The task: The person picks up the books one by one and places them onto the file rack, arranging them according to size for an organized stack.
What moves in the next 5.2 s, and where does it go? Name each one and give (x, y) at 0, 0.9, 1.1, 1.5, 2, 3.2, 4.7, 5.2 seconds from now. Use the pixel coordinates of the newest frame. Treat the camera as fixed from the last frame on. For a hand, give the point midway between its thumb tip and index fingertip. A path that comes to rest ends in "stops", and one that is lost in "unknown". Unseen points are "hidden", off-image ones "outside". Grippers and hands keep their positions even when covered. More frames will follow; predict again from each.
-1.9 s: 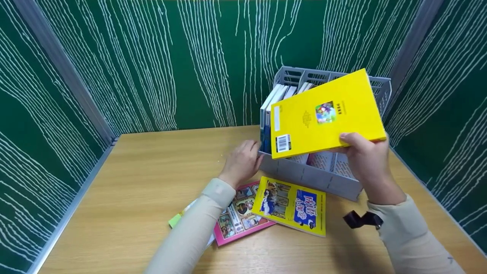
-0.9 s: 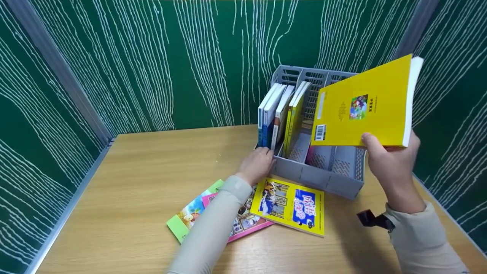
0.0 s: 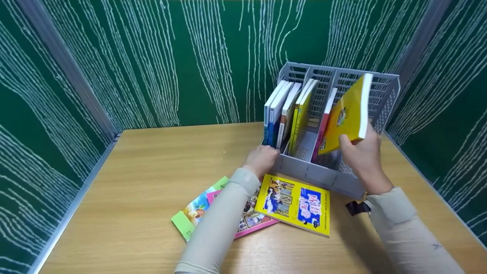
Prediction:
plain yellow book with small picture: (347, 114) (333, 122) stops
yellow book with blue title panel: (294, 204) (294, 204) (294, 204) (294, 204) (294, 204) (294, 204) (293, 203) (276, 196)
left hand: (287, 155) (286, 153) (286, 153) (286, 153) (286, 154) (286, 157) (293, 181) (274, 180)
right hand: (355, 120) (337, 123) (335, 122) (334, 120) (332, 122) (323, 147) (318, 165) (320, 166)

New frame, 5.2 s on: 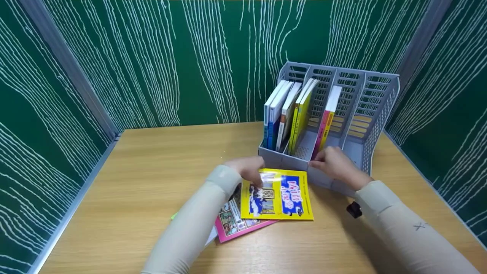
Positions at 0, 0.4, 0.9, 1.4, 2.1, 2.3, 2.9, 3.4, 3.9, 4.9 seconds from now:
yellow book with blue title panel: (276, 195) (266, 188) (260, 181) (258, 165) (268, 140) (272, 137) (285, 134) (293, 140) (304, 132) (359, 111)
left hand: (274, 180) (267, 174) (260, 170) (254, 160) (260, 149) (263, 146) (273, 148) (282, 155) (290, 153) (296, 155)
right hand: (320, 165) (319, 165) (320, 166) (319, 165) (319, 148) (317, 144) (308, 139) (313, 133) (326, 130) (381, 118)

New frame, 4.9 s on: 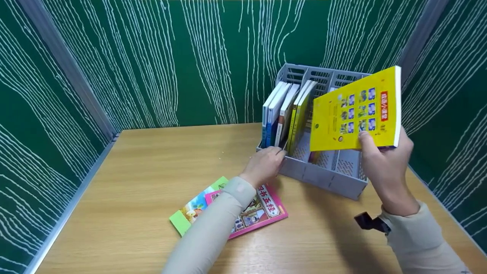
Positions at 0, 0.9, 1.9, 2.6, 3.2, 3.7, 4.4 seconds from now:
yellow book with blue title panel: (356, 113) (384, 114) (359, 121) (356, 118) (354, 120) (352, 121) (360, 129)
left hand: (294, 156) (286, 153) (285, 154) (284, 154) (285, 153) (284, 156) (271, 166)
right hand: (377, 119) (395, 118) (367, 121) (362, 117) (355, 125) (361, 116) (342, 124)

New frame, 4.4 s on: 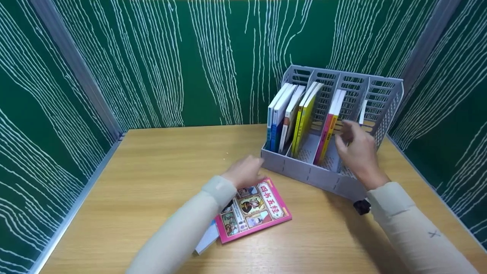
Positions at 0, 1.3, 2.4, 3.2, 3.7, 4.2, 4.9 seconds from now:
pink illustrated book: (251, 209) (251, 209) (252, 208) (249, 194) (257, 172) (257, 153) (264, 144)
left hand: (276, 168) (242, 207) (244, 191) (243, 179) (245, 166) (244, 158) (254, 156)
right hand: (349, 126) (322, 169) (322, 169) (323, 169) (323, 169) (323, 167) (308, 153)

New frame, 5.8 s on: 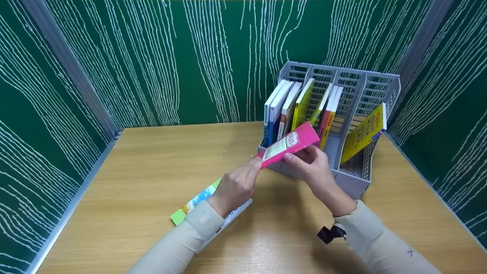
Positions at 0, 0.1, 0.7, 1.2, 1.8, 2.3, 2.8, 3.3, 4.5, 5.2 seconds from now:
pink illustrated book: (287, 145) (285, 147) (293, 146) (320, 135) (351, 125) (367, 121) (395, 112) (380, 122) (360, 127) (367, 130)
left hand: (272, 166) (274, 169) (284, 171) (281, 158) (285, 154) (289, 154) (286, 153) stops
right hand: (299, 145) (302, 144) (319, 142) (350, 132) (377, 128) (391, 126) (409, 117) (389, 122) (368, 127) (365, 113)

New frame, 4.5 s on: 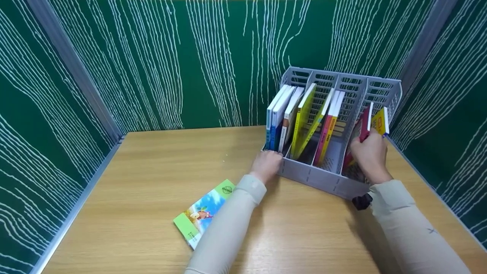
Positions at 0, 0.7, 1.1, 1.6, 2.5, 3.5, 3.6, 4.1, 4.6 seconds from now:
green and white book with sky picture: (208, 212) (208, 212) (208, 212) (208, 212) (208, 212) (220, 218) (220, 218) (219, 212) (220, 211)
left hand: (288, 159) (287, 159) (286, 159) (264, 162) (240, 183) (242, 190) (242, 189) (240, 178) (241, 173)
right hand: (370, 131) (367, 117) (344, 132) (327, 153) (320, 169) stops

